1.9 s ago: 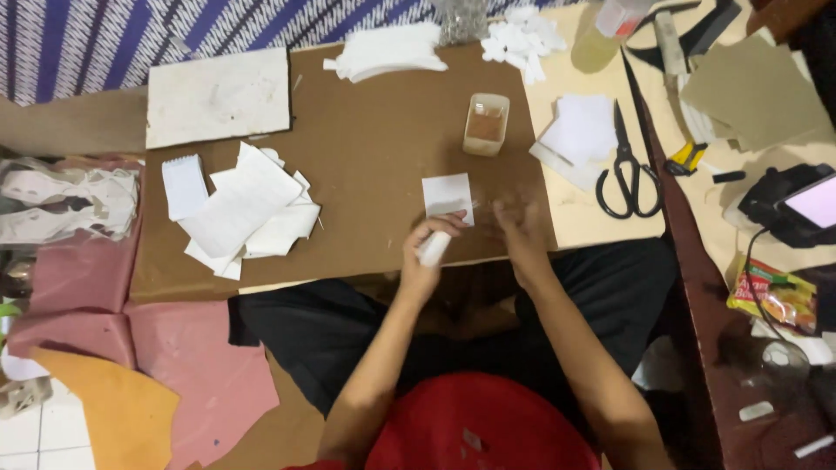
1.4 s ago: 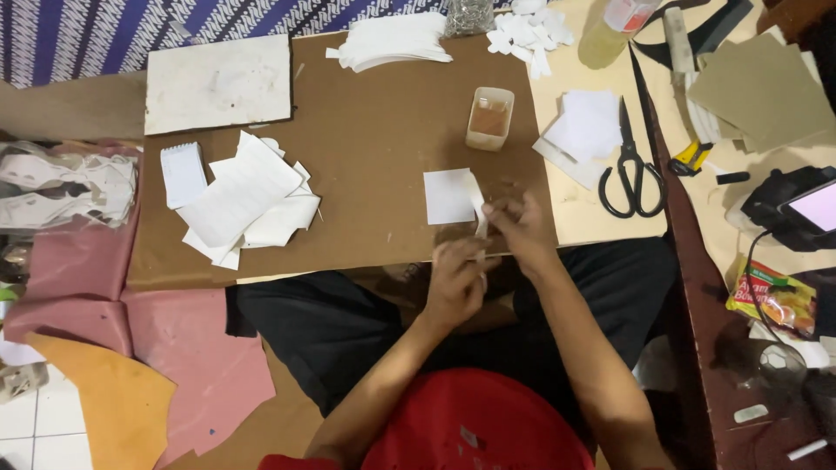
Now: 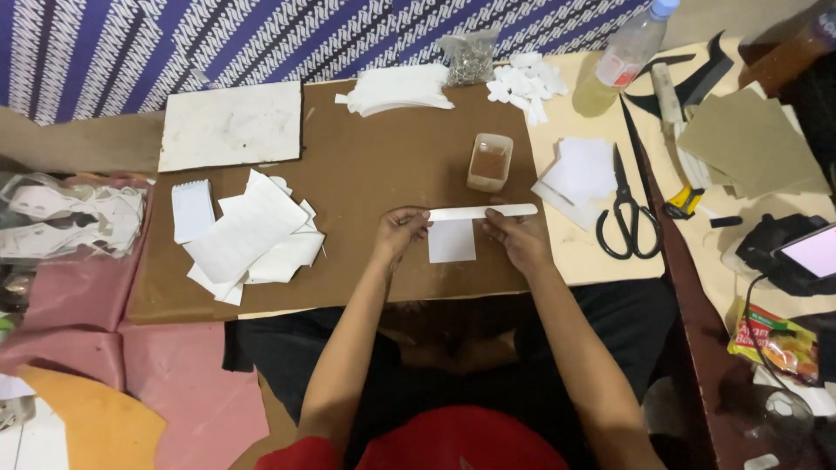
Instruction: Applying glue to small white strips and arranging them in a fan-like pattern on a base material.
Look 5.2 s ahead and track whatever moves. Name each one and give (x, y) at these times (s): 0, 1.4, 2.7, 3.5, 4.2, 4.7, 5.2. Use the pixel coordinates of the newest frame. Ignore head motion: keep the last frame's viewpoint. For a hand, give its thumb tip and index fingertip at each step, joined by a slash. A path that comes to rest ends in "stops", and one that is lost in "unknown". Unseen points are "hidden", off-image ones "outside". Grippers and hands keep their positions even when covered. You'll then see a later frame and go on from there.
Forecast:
left hand: (428, 215)/(427, 215) (417, 219)/(417, 219) (421, 221)/(414, 220) (419, 220)/(412, 219) (417, 218)/(411, 217) (423, 220)/(409, 214) (377, 109)/(372, 93)
right hand: (485, 211)/(495, 199) (478, 212)/(494, 208) (478, 214)/(499, 205) (434, 215)/(459, 205) (469, 211)/(498, 202) (456, 217)/(486, 208) (509, 204)/(526, 202)

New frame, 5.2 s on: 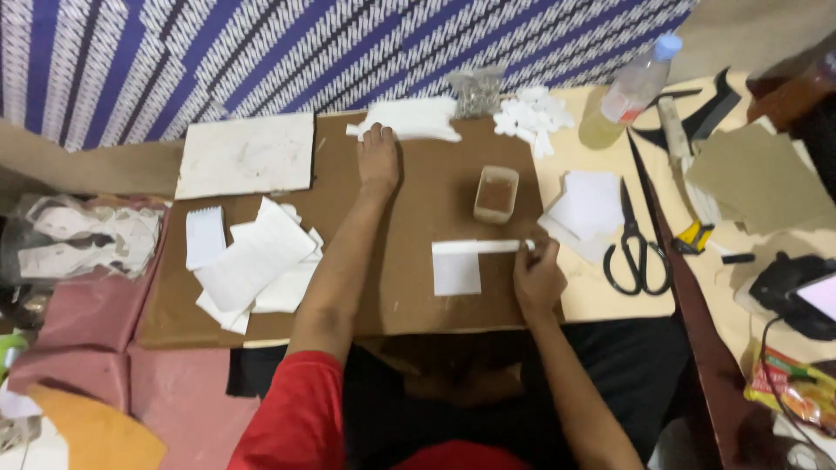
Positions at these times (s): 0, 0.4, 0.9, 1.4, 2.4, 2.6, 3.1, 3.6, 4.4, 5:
stack of white strips: (410, 119) (415, 115) (415, 127) (419, 129) (424, 168) (423, 169) stops
white rounded strip: hidden hidden hidden hidden hidden hidden (483, 245) (489, 266) (477, 261) (476, 258)
left hand: (391, 146)/(387, 130) (411, 135)/(407, 98) (408, 147)/(405, 113) (411, 151)/(411, 116) (428, 190)/(430, 180) (425, 190)/(428, 185) (451, 236)/(456, 234) (443, 267)/(438, 264) (435, 266)/(432, 265) (431, 264)/(427, 264)
right hand: (522, 244)/(540, 243) (523, 240)/(541, 239) (521, 254)/(535, 240) (520, 251)/(532, 234) (524, 253)/(536, 245) (525, 252)/(542, 247) (494, 254)/(509, 220) (512, 264)/(530, 235) (484, 260)/(486, 244) (482, 257)/(492, 240)

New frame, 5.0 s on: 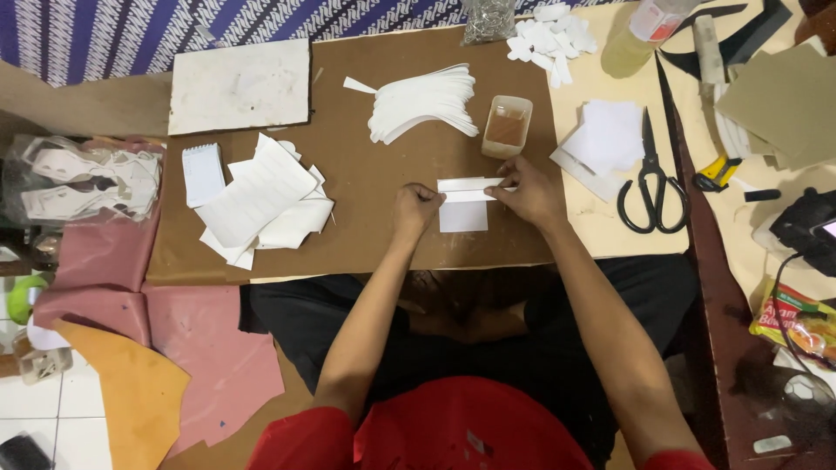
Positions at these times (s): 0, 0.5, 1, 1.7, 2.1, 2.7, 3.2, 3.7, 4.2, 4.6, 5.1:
white rounded strip: hidden hidden hidden hidden hidden hidden hidden hidden (448, 169) (470, 205) (495, 209)
left hand: (438, 202)/(434, 202) (426, 199)/(424, 199) (435, 196)/(427, 199) (438, 199)/(426, 199) (438, 199)/(426, 201) (434, 200)/(425, 200) (432, 195)/(424, 202) (395, 136)/(389, 135) (438, 160)/(450, 157) (437, 208)/(447, 198) (490, 251)/(493, 243)
right hand: (491, 195)/(502, 176) (491, 193)/(502, 176) (491, 193)/(501, 176) (489, 195)/(506, 174) (490, 192)/(504, 167) (479, 197)/(508, 179) (494, 194)/(513, 176) (543, 195)/(556, 193) (478, 196)/(521, 147) (482, 215)/(486, 181) (496, 192)/(518, 167)

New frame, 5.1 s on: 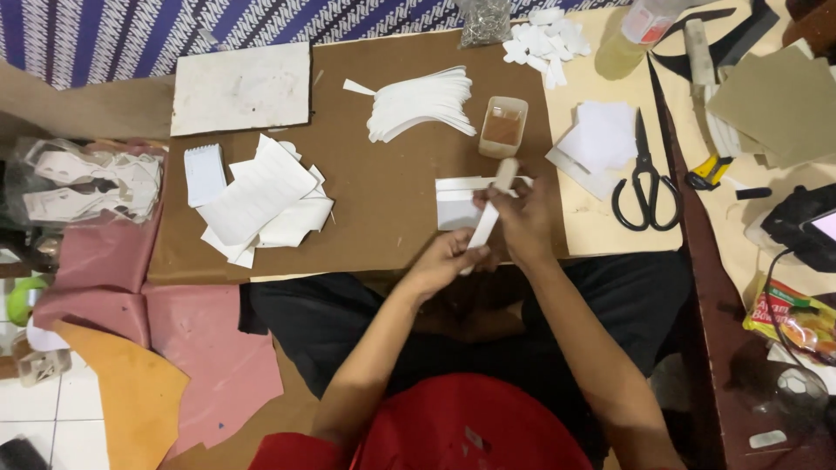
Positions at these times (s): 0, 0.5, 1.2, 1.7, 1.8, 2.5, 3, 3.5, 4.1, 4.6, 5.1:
white rounded strip: (491, 209) (487, 241) (485, 203) (486, 197) (486, 198) (487, 202) (489, 201) (491, 203) (487, 204) (463, 206) (474, 211)
left hand: (487, 250)/(490, 242) (472, 241)/(476, 242) (436, 219)/(434, 214) (438, 216)/(433, 214) (440, 216)/(431, 215) (430, 218)/(429, 216) (438, 211)/(427, 214) stops
right hand: (492, 192)/(514, 168) (479, 251)/(477, 214) (501, 209)/(505, 195) (498, 211)/(505, 196) (498, 211)/(505, 195) (500, 211)/(507, 195) (498, 210)/(506, 196) (500, 211)/(509, 195) (445, 207)/(467, 179) (477, 208)/(505, 186) (488, 208)/(512, 183)

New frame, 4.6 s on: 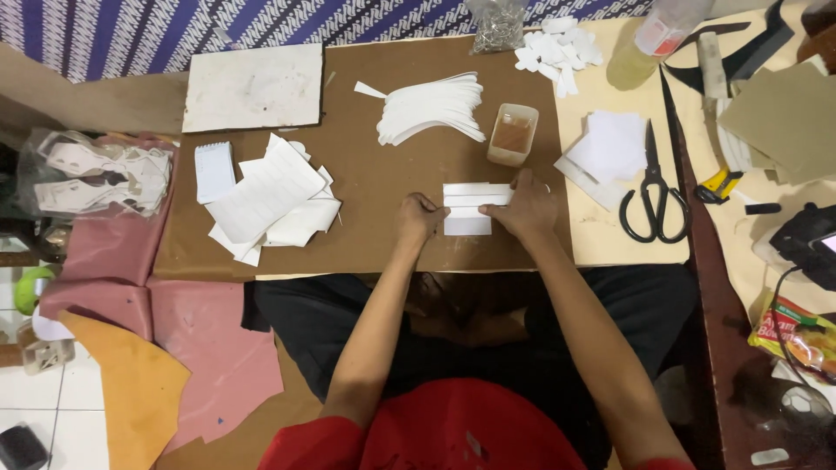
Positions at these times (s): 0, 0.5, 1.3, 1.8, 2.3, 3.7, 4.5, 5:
white rounded strip: (478, 211) (488, 216) (502, 207) stops
white rounded strip: hidden hidden hidden (477, 193) (484, 220) (521, 217) (484, 221) (477, 222)
left hand: (443, 213)/(432, 214) (446, 213)/(435, 214) (392, 140)/(389, 140) (452, 186)/(455, 174) (429, 216)/(426, 217) (483, 240)/(490, 241) (428, 221)/(427, 222) (436, 226)/(430, 227)
right hand: (485, 209)/(514, 188) (496, 209)/(521, 185) (539, 204)/(548, 197) (469, 208)/(483, 160) (496, 223)/(496, 201) (535, 207)/(577, 190) (494, 224)/(494, 203) (485, 224)/(487, 207)

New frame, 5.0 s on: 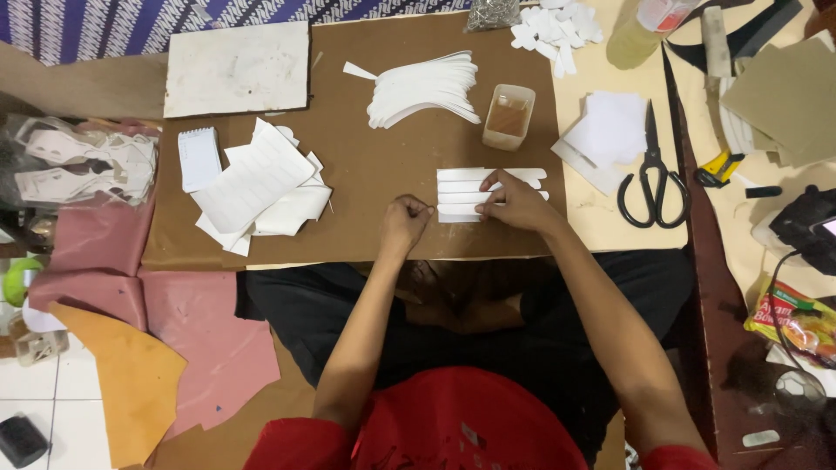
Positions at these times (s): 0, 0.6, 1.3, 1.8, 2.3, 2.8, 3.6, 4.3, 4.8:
white rounded strip: (477, 187) (477, 187) (477, 187) (477, 187) (477, 187) (477, 187) (477, 187) (492, 192) (500, 192)
white rounded strip: (483, 197) (483, 197) (483, 197) (483, 197) (483, 197) (483, 197) (483, 197) (499, 221) (510, 215)
white rounded strip: (473, 209) (472, 209) (473, 209) (482, 208) (483, 207) (452, 206) (467, 210) (488, 207) (491, 208)
left hand: (431, 213)/(425, 214) (431, 210)/(423, 214) (429, 211)/(423, 214) (437, 209)/(424, 214) (437, 209)/(424, 213) (433, 208)/(424, 212) (434, 210)/(424, 212) (449, 190)/(433, 192) (453, 187)/(443, 191)
right hand: (481, 211)/(483, 193) (482, 210)/(484, 194) (482, 210)/(484, 193) (494, 207)/(505, 192) (495, 205)/(510, 184) (459, 206)/(486, 180) (476, 207)/(505, 181) (531, 186)/(545, 189) (551, 194)/(563, 192)

